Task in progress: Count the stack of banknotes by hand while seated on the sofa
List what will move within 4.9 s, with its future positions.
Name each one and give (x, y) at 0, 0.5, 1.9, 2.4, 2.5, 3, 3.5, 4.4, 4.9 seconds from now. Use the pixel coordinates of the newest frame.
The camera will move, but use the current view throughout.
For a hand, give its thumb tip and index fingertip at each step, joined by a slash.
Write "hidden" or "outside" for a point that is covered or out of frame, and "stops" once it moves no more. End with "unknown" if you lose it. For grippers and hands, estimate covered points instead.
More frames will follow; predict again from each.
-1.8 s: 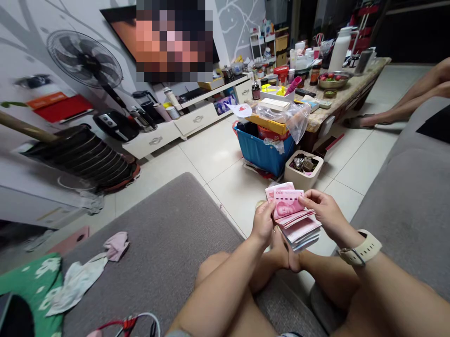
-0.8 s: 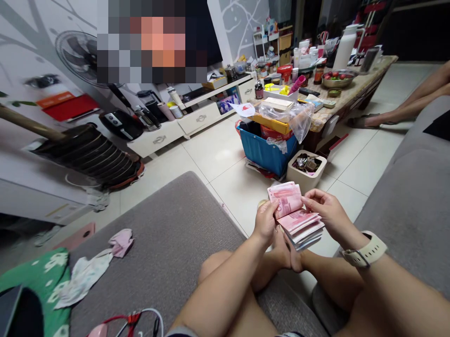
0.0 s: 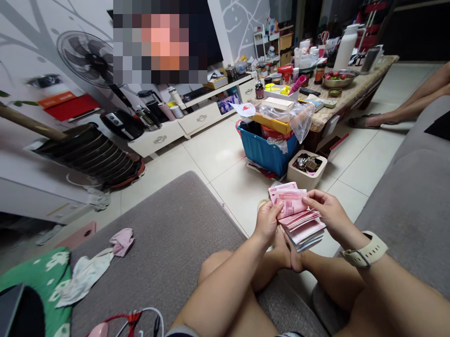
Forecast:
stack of pink and purple banknotes: (296, 216) (296, 216) (296, 216) (295, 216) (296, 216) (299, 218) (299, 219) (282, 202) (298, 208)
left hand: (284, 202)/(288, 200) (277, 199)/(283, 201) (276, 198)/(281, 201) (279, 198)/(283, 200) (280, 199)/(285, 200) (283, 200)/(288, 202) (273, 196)/(281, 199) (274, 198)/(285, 198) (292, 212)/(296, 203)
right hand: (302, 198)/(304, 203) (302, 198)/(304, 203) (302, 198)/(304, 202) (302, 197)/(308, 205) (301, 198)/(307, 201) (302, 198)/(303, 201) (302, 197)/(303, 200) (309, 218)/(293, 199) (300, 197)/(296, 193)

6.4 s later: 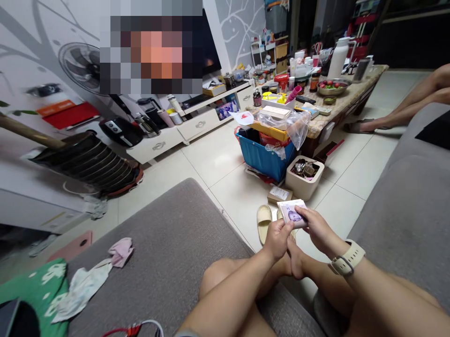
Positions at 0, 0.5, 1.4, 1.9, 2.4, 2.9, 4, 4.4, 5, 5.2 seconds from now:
stack of pink and purple banknotes: (292, 214) (294, 214) (303, 205) (297, 211) (296, 213) (294, 213) (287, 207) stops
left hand: (293, 221)/(302, 219) (292, 223)/(302, 221) (290, 220)/(296, 214) (288, 221)/(301, 220) (287, 218)/(301, 223) (290, 219)/(302, 224) (284, 212)/(293, 213) (283, 210)/(288, 209) stops
right hand: (295, 206)/(293, 212) (295, 209)/(288, 210) (305, 202)/(297, 201) (301, 208)/(288, 210) (298, 211)/(287, 212) (296, 209)/(289, 214) (298, 205)/(294, 206) (299, 203)/(302, 206) stops

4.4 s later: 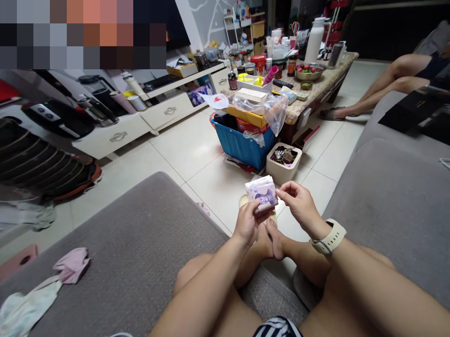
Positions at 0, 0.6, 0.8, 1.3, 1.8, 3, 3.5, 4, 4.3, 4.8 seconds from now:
stack of pink and purple banknotes: (262, 194) (263, 193) (262, 194) (259, 191) (259, 190) (258, 191) (262, 199) stops
left hand: (260, 199)/(266, 198) (260, 197)/(269, 199) (259, 196)/(269, 198) (253, 194)/(262, 193) (252, 194)/(259, 191) (251, 195)/(259, 190) (254, 195)/(260, 192) (262, 199)/(265, 195) (258, 195)/(265, 192) (256, 194)/(262, 190)
right hand: (276, 191)/(280, 194) (275, 192)/(279, 197) (275, 191)/(278, 194) (272, 193)/(277, 194) (274, 191)/(275, 193) (272, 193)/(273, 195) (275, 191)/(274, 201) (273, 194)/(279, 199) (274, 193)/(280, 199) (273, 195)/(273, 196)

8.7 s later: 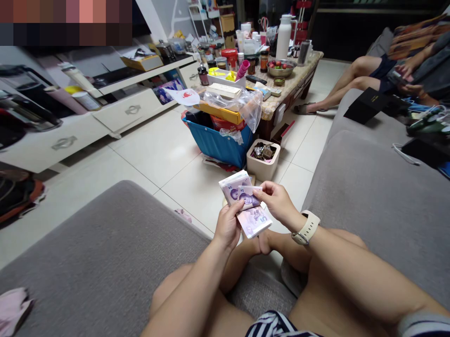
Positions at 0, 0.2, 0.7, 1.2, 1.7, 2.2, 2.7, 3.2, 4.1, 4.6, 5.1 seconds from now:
left hand: (246, 200)/(247, 194) (240, 196)/(246, 193) (236, 195)/(242, 191) (236, 195)/(242, 191) (242, 198)/(245, 192) (241, 200)/(249, 198) (240, 199)/(250, 198) (238, 199)/(249, 198) (233, 197)/(245, 194) (234, 196)/(245, 193) (242, 198)/(248, 195)

